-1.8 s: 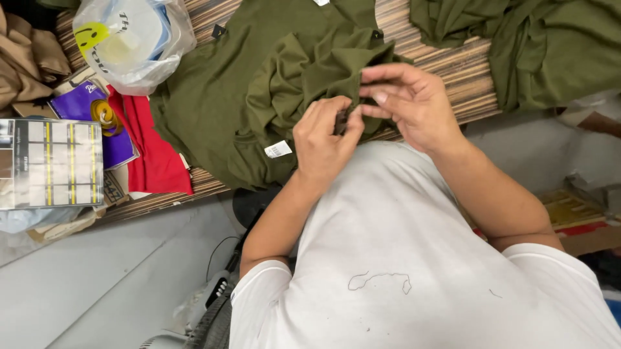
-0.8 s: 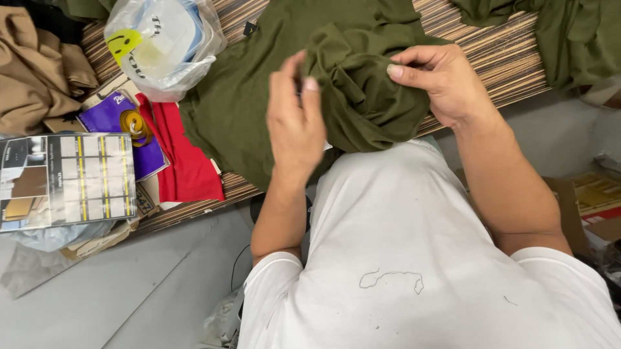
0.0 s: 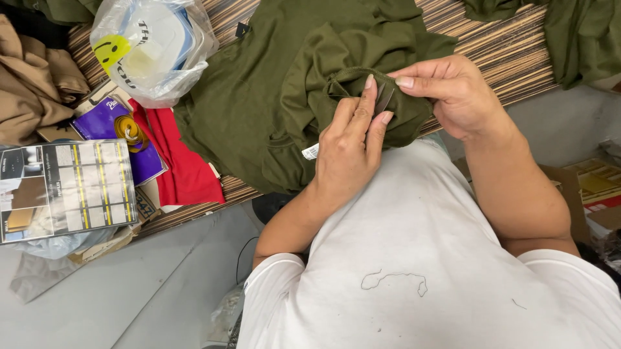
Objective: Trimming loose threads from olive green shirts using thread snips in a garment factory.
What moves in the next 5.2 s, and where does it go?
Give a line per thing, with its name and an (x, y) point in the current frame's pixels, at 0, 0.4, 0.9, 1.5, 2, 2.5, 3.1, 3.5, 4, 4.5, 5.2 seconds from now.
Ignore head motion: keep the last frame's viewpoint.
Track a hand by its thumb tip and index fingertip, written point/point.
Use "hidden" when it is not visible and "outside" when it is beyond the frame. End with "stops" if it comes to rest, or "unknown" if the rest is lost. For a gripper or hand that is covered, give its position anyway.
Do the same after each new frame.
olive green shirt: (349, 68) (347, 71) (348, 70) (347, 71) (347, 70) (350, 70) (355, 60) (354, 65) (371, 82) (358, 88) (363, 79)
blue-handled thread snips: (380, 103) (379, 106) (379, 106) (368, 118) (346, 128) (344, 109) (325, 116) (355, 108) (320, 110) (283, 95) (352, 115)
left hand: (384, 116)/(371, 81) (385, 118)/(370, 82) (385, 117)/(368, 84) (376, 116)/(361, 87) (360, 122)/(344, 95) (353, 108)/(350, 82) (358, 102)/(359, 77) (349, 103)/(357, 97) (345, 104)/(348, 116) (307, 88)/(313, 100) (372, 109)/(353, 123)
right hand: (401, 84)/(386, 76) (400, 87)/(386, 78) (394, 92)/(381, 85) (385, 100)/(378, 92) (378, 97)/(366, 89) (381, 92)/(379, 91) (397, 87)/(391, 90) (380, 100)/(379, 91) (394, 105)/(389, 99) (385, 104)/(378, 95) (399, 95)/(393, 95)

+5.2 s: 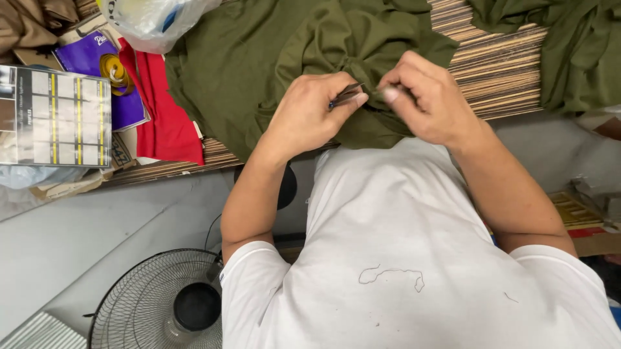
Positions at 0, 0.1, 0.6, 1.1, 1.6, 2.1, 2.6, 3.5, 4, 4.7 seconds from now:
olive green shirt: (359, 64) (364, 60) (368, 65) (371, 64) (370, 65) (367, 69) (370, 54) (376, 64) (367, 70) (382, 71)
blue-handled thread snips: (342, 98) (346, 97) (323, 93) (295, 76) (300, 76) (271, 67) (315, 76) (330, 65) (285, 55) (339, 63)
left hand: (362, 96)/(341, 105) (359, 93)/(351, 99) (328, 86)/(339, 83) (311, 64)/(306, 81) (332, 62)/(310, 84) (302, 46)/(283, 74) (355, 59)/(325, 82) (310, 34)/(331, 42) (294, 28)/(312, 39) (359, 48)/(365, 51)
right hand: (390, 88)/(385, 87) (381, 92)/(386, 88) (405, 77)/(416, 70) (417, 77)/(418, 55) (393, 112)/(400, 95) (427, 107)/(448, 98) (383, 86)/(387, 81) (390, 87)/(401, 79) (401, 107)/(413, 87) (413, 100)/(418, 92)

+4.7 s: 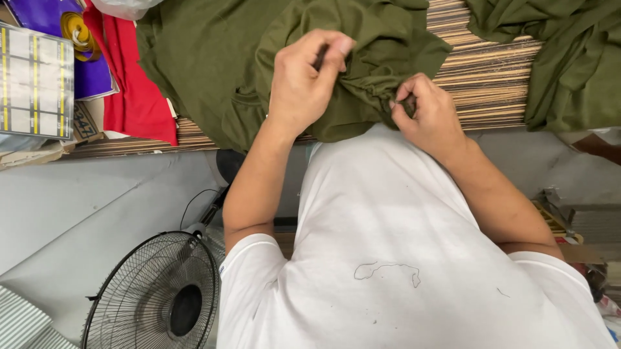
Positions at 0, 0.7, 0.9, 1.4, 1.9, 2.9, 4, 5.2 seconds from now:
olive green shirt: (367, 70) (368, 71) (365, 72) (357, 63) (359, 72) (363, 71) (376, 81) (382, 77)
blue-handled thread snips: (319, 58) (336, 103) (330, 103) (346, 118) (326, 76) (267, 55) (351, 48) (347, 65)
left hand: (341, 44)/(349, 48) (334, 92)/(336, 94) (330, 91)/(329, 95) (348, 104)/(343, 110) (339, 72)/(343, 71) (292, 45)/(288, 28) (381, 51)/(380, 58) (372, 74)/(373, 70)
right hand: (398, 102)/(404, 95) (397, 104)/(414, 99) (396, 112)/(444, 117) (374, 105)/(378, 102) (383, 106)/(378, 94) (445, 68)/(444, 68) (411, 65)/(436, 64) (418, 61)/(426, 46)

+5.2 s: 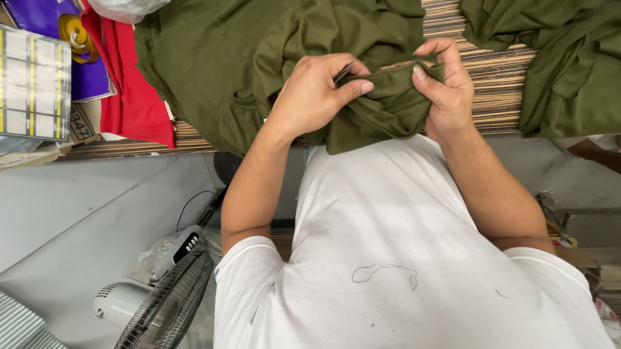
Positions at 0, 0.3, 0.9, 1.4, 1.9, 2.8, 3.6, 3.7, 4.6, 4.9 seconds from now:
olive green shirt: (378, 85) (375, 87) (364, 92) (340, 94) (333, 81) (339, 65) (333, 62) (337, 62) (333, 63) (343, 61)
blue-handled thread snips: (343, 74) (335, 84) (338, 96) (306, 118) (286, 70) (305, 68) (283, 64) (286, 67) (285, 55) (322, 91)
left hand: (368, 83)/(370, 79) (366, 81)/(368, 69) (348, 95)/(350, 98) (320, 116)/(317, 118) (307, 46)/(313, 53) (324, 63)/(318, 76) (300, 42)/(303, 58) (298, 41)/(308, 58) (304, 51)/(300, 62) (315, 90)/(314, 85)
right hand: (414, 70)/(422, 55) (411, 71)/(412, 58) (369, 99)/(389, 68) (345, 103)/(349, 87) (342, 47)/(366, 50) (344, 74)/(345, 74) (351, 86)/(365, 88) (344, 87)/(357, 82) (359, 95)/(346, 83) (348, 104)/(367, 104)

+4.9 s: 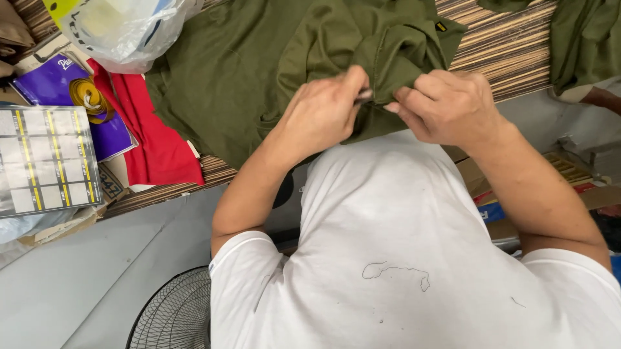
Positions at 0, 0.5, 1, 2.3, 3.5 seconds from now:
olive green shirt: (376, 60) (356, 69) (378, 64) (383, 68) (383, 72)
blue-handled thread snips: (361, 96) (248, 50) (391, 105) (403, 101) (320, 110)
left hand: (353, 96)/(353, 92) (274, 46)/(280, 45) (415, 105)/(405, 105) (434, 103)/(406, 85) (329, 114)/(345, 94)
right hand: (388, 102)/(407, 97) (465, 72)/(469, 60) (481, 48)/(472, 48) (464, 27)/(452, 40) outside

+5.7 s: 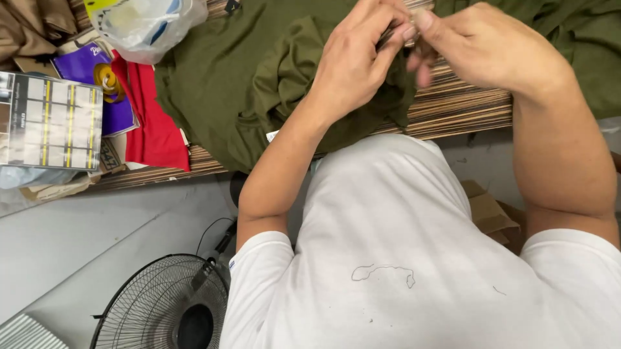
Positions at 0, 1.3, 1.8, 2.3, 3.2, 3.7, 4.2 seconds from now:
olive green shirt: (306, 73) (354, 74) (339, 60) (324, 65) (343, 70) (344, 71) (340, 62)
blue-handled thread snips: (386, 38) (317, 69) (362, 100) (342, 84) (299, 50) (302, 47) (229, 73)
left hand: (405, 27)/(403, 33) (338, 60)/(341, 63) (385, 95)/(388, 89) (361, 97)/(365, 100) (324, 30)/(327, 30) (330, 22)/(333, 21) (257, 42)/(254, 36)
right hand: (414, 25)/(419, 77) (489, 37)/(509, 62) (406, 111)/(411, 86) (440, 76)/(455, 100) (454, 174)/(471, 154) (405, 124)/(417, 122) (465, 22)/(456, 12)

